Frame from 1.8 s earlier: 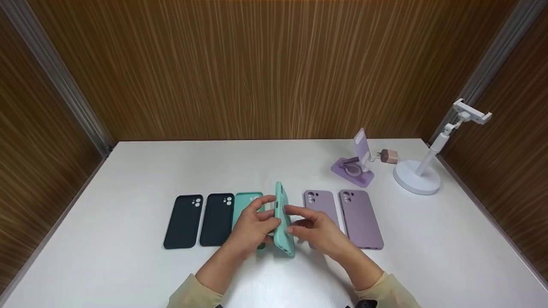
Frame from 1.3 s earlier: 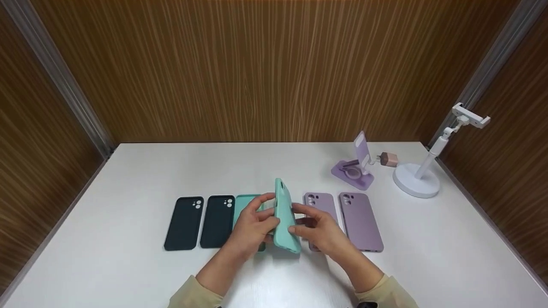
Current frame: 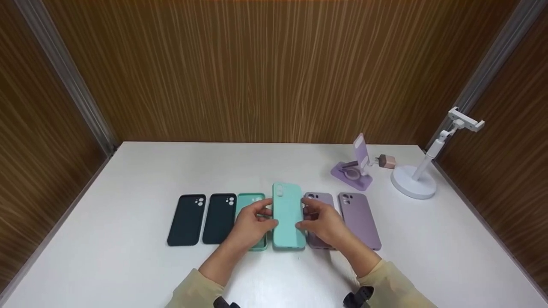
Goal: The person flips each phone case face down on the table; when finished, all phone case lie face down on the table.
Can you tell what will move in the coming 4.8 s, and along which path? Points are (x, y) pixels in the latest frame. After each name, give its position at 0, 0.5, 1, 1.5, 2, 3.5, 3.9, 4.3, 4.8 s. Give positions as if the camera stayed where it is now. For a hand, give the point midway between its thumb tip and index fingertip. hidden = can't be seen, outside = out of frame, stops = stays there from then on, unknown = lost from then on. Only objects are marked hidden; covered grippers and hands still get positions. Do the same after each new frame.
left hand: (280, 208) (279, 212) (279, 213) (279, 214) (279, 215) (247, 205) (248, 210) (247, 213) (245, 214)
right hand: (304, 210) (303, 212) (304, 212) (303, 214) (303, 214) (271, 211) (269, 215) (269, 219) (268, 223)

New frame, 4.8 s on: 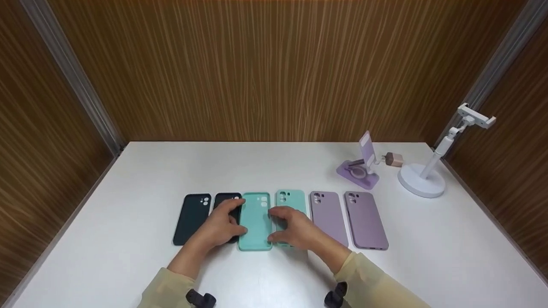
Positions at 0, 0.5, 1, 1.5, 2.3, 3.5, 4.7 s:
left hand: (250, 213) (248, 213) (248, 211) (249, 207) (250, 204) (268, 206) (269, 211)
right hand: (273, 222) (273, 223) (274, 223) (273, 224) (269, 212) (270, 197) (272, 197)

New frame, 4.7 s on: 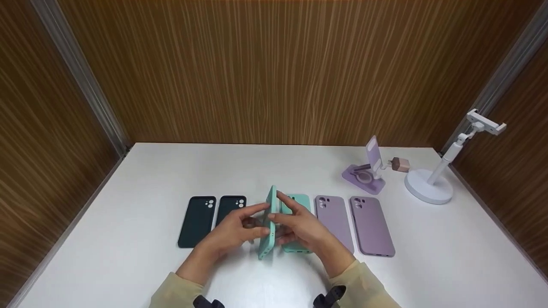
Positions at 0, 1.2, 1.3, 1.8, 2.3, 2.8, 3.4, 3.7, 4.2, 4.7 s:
mint green phone case: (269, 222) (265, 213) (263, 212) (261, 215) (262, 216) (262, 217) (263, 219) stops
left hand: (274, 215) (262, 204) (259, 202) (257, 204) (257, 206) (257, 207) (257, 208) (258, 210) (258, 210) (244, 200)
right hand: (277, 201) (280, 197) (280, 198) (280, 204) (281, 207) (280, 209) (281, 212) (281, 213) (280, 213) (276, 206)

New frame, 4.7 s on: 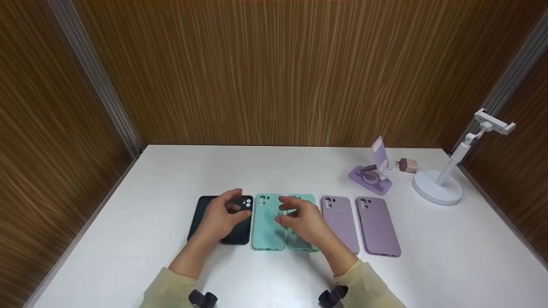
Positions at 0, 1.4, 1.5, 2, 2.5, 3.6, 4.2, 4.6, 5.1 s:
left hand: (251, 199) (237, 208) (237, 209) (236, 209) (233, 207) (236, 201) (236, 202) (237, 202) (242, 201)
right hand: (282, 206) (252, 215) (252, 215) (251, 219) (252, 219) (251, 220) (249, 218) (251, 203) (252, 197)

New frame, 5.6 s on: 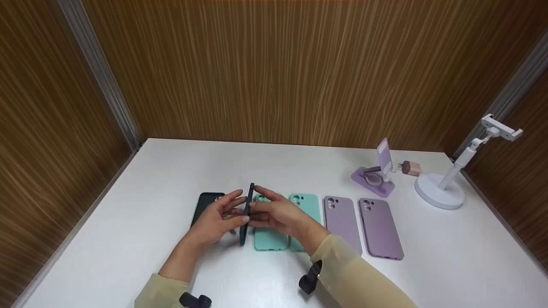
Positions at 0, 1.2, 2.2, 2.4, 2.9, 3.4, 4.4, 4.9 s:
left hand: (250, 202) (255, 209) (241, 198) (239, 199) (237, 201) (235, 203) stops

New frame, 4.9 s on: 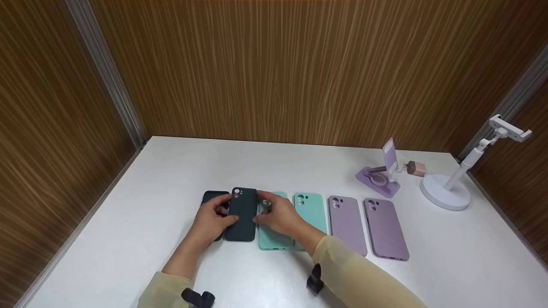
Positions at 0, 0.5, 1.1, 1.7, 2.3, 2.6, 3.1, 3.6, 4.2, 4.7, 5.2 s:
left hand: (239, 204) (238, 202) (216, 186) (208, 195) (208, 203) (210, 204) (208, 204) (206, 199) (212, 194) stops
right hand: (261, 202) (261, 201) (248, 195) (227, 199) (227, 205) (227, 207) (226, 209) stops

